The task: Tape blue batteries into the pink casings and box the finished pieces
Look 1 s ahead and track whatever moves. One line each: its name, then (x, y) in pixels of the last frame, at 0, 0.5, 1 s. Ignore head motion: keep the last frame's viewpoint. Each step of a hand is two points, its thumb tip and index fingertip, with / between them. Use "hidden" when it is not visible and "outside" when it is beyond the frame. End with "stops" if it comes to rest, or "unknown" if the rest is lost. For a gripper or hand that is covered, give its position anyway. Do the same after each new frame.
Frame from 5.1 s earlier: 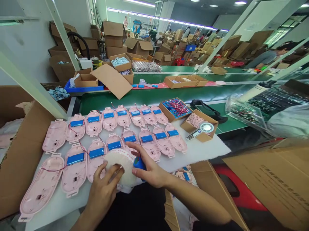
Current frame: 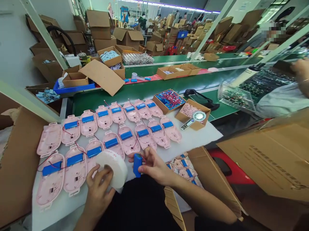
white tape roll: (112, 168) (111, 168) (84, 187)
blue battery: (138, 165) (132, 163) (78, 129)
left hand: (111, 179)/(113, 172) (109, 176)/(116, 169) (86, 196)/(87, 191)
right hand: (138, 170)/(144, 158) (127, 167)/(125, 153) (77, 132)/(76, 120)

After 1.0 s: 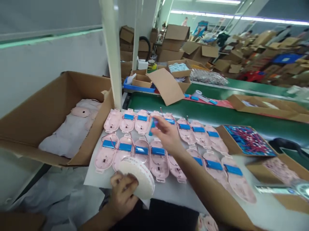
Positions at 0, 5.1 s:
white tape roll: (137, 177) (250, 138)
blue battery: (153, 126) (116, 119)

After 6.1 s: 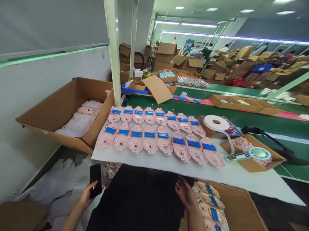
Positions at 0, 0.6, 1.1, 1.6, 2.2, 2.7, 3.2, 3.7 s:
black smartphone: (96, 180) (100, 175) (98, 177) (100, 178) (102, 175) (102, 175) (101, 176) (104, 176)
left hand: (98, 180)/(100, 177) (96, 173)/(104, 171) (94, 178)/(104, 175) (99, 181)/(104, 175) (106, 185)/(102, 172) (102, 183)/(103, 172) (98, 184)/(103, 171) (109, 176)/(107, 172)
right hand: (182, 180)/(179, 177) (137, 141)/(134, 137) (131, 142)/(129, 136) stops

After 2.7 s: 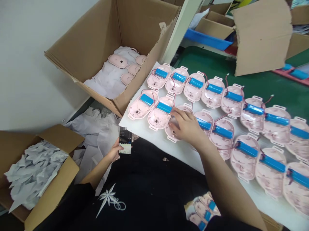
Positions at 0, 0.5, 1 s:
left hand: (124, 149)/(127, 137) (121, 149)/(126, 137) (133, 145)/(130, 139)

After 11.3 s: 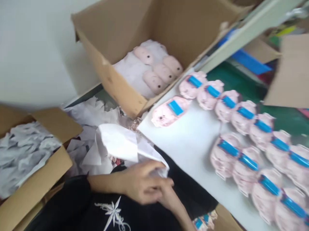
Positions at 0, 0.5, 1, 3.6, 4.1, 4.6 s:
white paper sheet: (128, 146) (174, 214) outside outside outside outside

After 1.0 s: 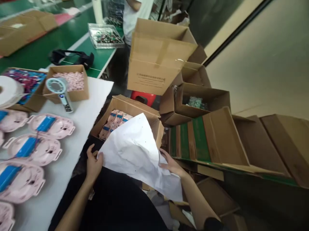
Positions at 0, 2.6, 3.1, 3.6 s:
white paper sheet: (138, 153) (136, 129) (136, 130) (114, 129)
right hand: (161, 156)/(158, 150) (119, 131)/(120, 125) (116, 129)/(117, 125) (105, 131)/(106, 121)

